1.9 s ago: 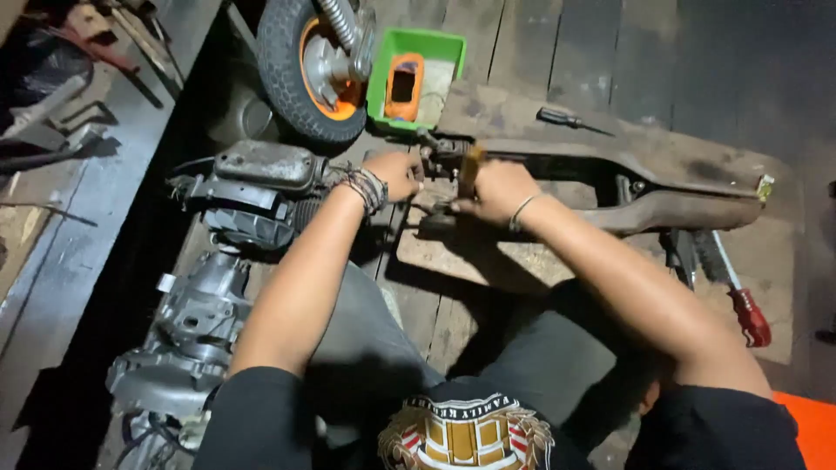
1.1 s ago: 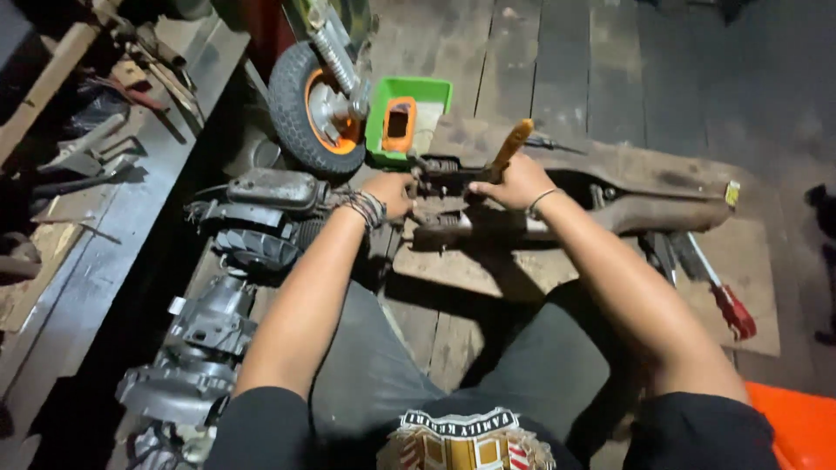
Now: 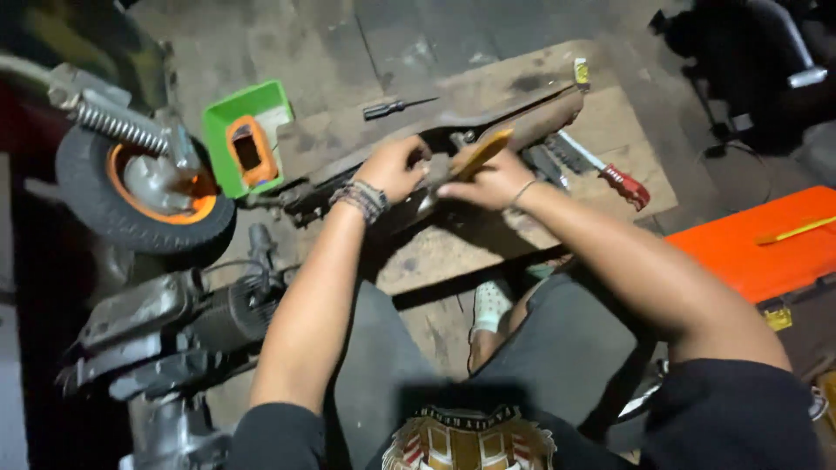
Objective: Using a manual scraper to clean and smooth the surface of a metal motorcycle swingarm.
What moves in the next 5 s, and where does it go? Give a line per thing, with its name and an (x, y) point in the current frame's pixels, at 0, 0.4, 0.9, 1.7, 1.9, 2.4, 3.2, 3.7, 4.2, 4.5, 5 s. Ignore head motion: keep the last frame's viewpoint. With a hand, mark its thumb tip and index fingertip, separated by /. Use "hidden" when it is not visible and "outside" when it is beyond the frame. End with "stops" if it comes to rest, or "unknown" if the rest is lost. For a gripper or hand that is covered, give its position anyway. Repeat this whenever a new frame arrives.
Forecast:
metal motorcycle swingarm: (444, 167) (445, 158) (463, 153) (474, 138) (472, 138) (434, 159) stops
yellow-handled scraping brush: (475, 159) (596, 91) (627, 73) (602, 85) (605, 76) (525, 91) (540, 70) (432, 82) (336, 134) (306, 120) (298, 175)
left hand: (427, 167)/(427, 153) (425, 154)/(432, 145) (460, 145)/(458, 137) (476, 158)/(476, 136) (478, 161)/(477, 139) (416, 116)/(412, 98) (329, 142)/(324, 131) (291, 137)/(282, 125) (165, 156)/(156, 151) (152, 165)/(145, 159) (168, 164)/(164, 160)
right hand: (443, 192)/(455, 170) (567, 97)/(583, 97) (603, 79)/(618, 88) (559, 96)/(577, 100) (574, 80)/(590, 83) (480, 123)/(495, 120) (517, 77)/(539, 83) (432, 115)/(450, 110) (344, 158)/(365, 152) (282, 148)/(296, 152) (303, 187)/(292, 182)

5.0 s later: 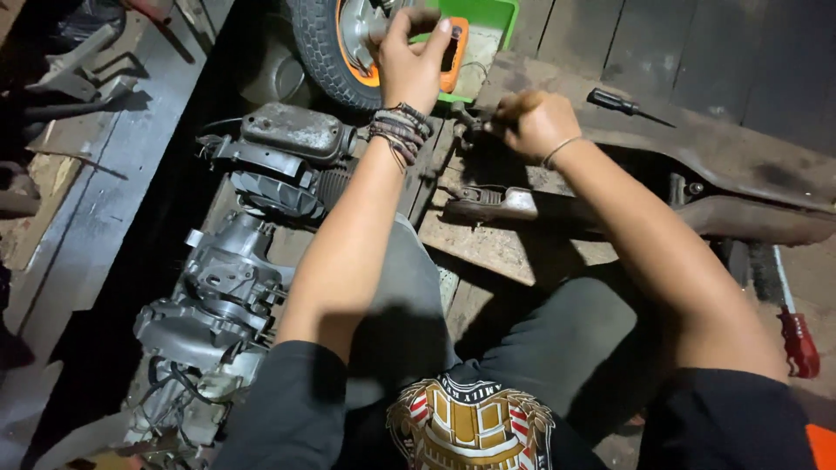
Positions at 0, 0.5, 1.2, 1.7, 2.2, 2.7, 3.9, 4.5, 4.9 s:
metal motorcycle swingarm: (660, 189) (660, 189) (660, 189) (660, 189) (660, 189) (639, 188) (652, 194) stops
yellow-handled scraping brush: (507, 110) (495, 137) (499, 118) (500, 106) (510, 73) (478, 79) (475, 115) (485, 125) (472, 104)
left hand: (444, 25)/(439, 18) (456, 27)/(451, 22) (452, 33)/(442, 27) (453, 69)/(448, 62) (515, 100)/(513, 84) (485, 94)/(488, 96) (460, 132)/(488, 112) (461, 149)/(494, 118) (477, 116)/(483, 105)
right hand: (504, 123)/(494, 111) (513, 141)/(506, 128) (470, 134)/(491, 140) (467, 131)/(497, 140) (480, 138)/(509, 108) (602, 135)/(617, 128) (628, 162)/(645, 155) (620, 172)/(641, 157) (621, 169)/(644, 170)

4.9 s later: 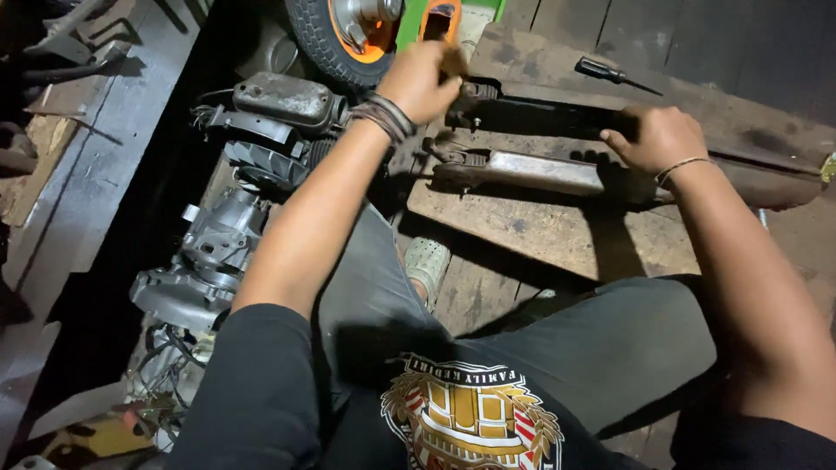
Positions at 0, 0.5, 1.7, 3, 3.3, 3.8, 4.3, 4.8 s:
metal motorcycle swingarm: (627, 154) (621, 154) (628, 154) (627, 153) (630, 158) (644, 155) stops
yellow-handled scraping brush: (453, 65) (421, 44) (478, 73) (657, 122) (737, 123) (757, 154) (750, 150) (795, 150)
left hand: (459, 78)/(464, 67) (432, 46)/(432, 43) (480, 90)/(478, 83) (553, 85)/(551, 74) (584, 99)/(584, 88) (636, 128)/(637, 115) (630, 131)/(631, 110) (627, 127)/(626, 102)
right hand: (604, 133)/(628, 134) (615, 125)/(659, 145) (615, 135)/(637, 127) (621, 137)/(635, 151) (696, 142)/(706, 150) (730, 171)/(744, 190) (688, 164)/(689, 155) (721, 145)/(736, 150)

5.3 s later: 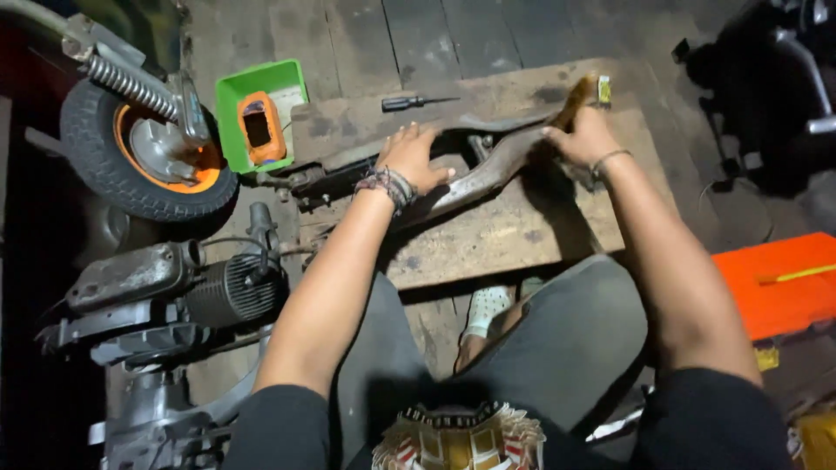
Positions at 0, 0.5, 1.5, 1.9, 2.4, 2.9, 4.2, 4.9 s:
yellow-handled scraping brush: (570, 107) (570, 115) (602, 102) (607, 84) (614, 87) (599, 77) (430, 87) (338, 108)
left hand: (450, 173)/(438, 132) (443, 167)/(428, 134) (443, 175)/(427, 137) (443, 178)/(428, 140) (440, 174)/(428, 134) (410, 146)/(393, 114) (310, 125)/(290, 109) (247, 129)/(240, 123)
right hand: (545, 135)/(555, 132) (554, 139)/(565, 142) (590, 111)/(606, 112) (601, 102)/(610, 97) (600, 89)/(614, 108) (584, 86)/(596, 98) (405, 105)/(417, 112) (316, 135)/(319, 135)

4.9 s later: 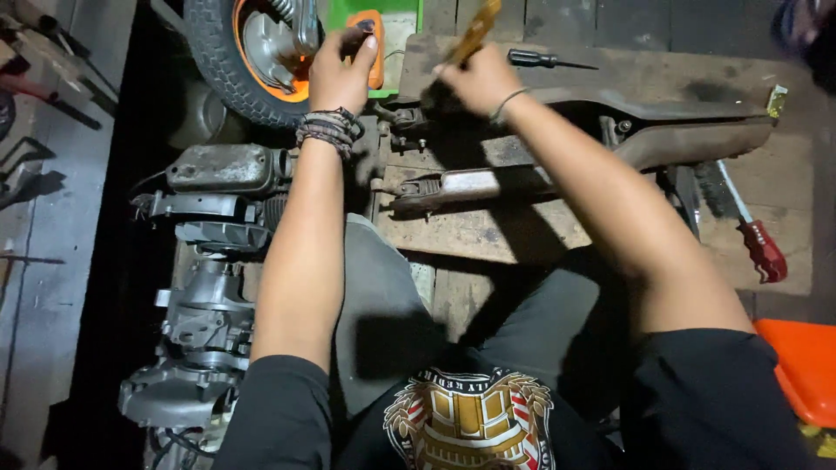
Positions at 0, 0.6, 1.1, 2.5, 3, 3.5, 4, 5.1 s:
metal motorcycle swingarm: (588, 144) (588, 144) (588, 144) (588, 144) (577, 145) (570, 141) (566, 135) (560, 125)
yellow-handled scraping brush: (468, 42) (683, 60) (754, 57) (819, 50) (809, 91) (785, 95) (796, 98) (823, 90)
left hand: (371, 42)/(363, 33) (398, 51)/(386, 54) (448, 49)/(433, 40) (482, 83)/(471, 56) (376, 75)/(368, 107) (370, 83)/(354, 102) (352, 85)/(353, 91) (355, 89)/(368, 59)
right hand: (435, 67)/(437, 68) (684, 79)/(705, 88) (734, 83)/(749, 91) (787, 86)/(795, 80) (769, 118)/(774, 108) (746, 118)/(754, 134) (760, 117)/(768, 111) (791, 93)/(782, 108)

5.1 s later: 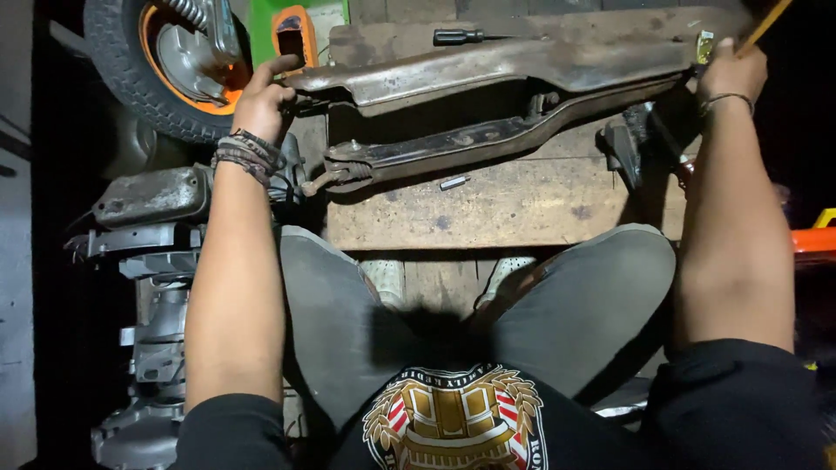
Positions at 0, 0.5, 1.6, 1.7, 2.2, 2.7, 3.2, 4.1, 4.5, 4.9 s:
metal motorcycle swingarm: (503, 102) (503, 105) (504, 98) (501, 97) (502, 94) (490, 91) (494, 69) (493, 95) (516, 92) (504, 95)
yellow-handled scraping brush: (760, 29) (679, 29) (558, 51) (561, 34) (554, 48) (539, 59) (548, 56) (562, 67) (573, 67) (807, 34)
left hand: (286, 93)/(296, 60) (289, 107)/(297, 67) (278, 80)/(293, 68) (281, 69)/(296, 64) (288, 60)/(303, 65) (299, 77)/(298, 61) (307, 60)/(294, 39) (298, 122)/(305, 90) (401, 122)/(379, 63) (457, 147)/(449, 94)
right hand: (731, 35)/(724, 52) outside/(686, 14) (576, 64)/(576, 52) (578, 57)/(578, 54) (531, 62)/(555, 93) (515, 60)/(515, 89) (523, 53)/(529, 85) (543, 80)/(557, 93) (549, 82)/(552, 84) (786, 14)/(755, 34)

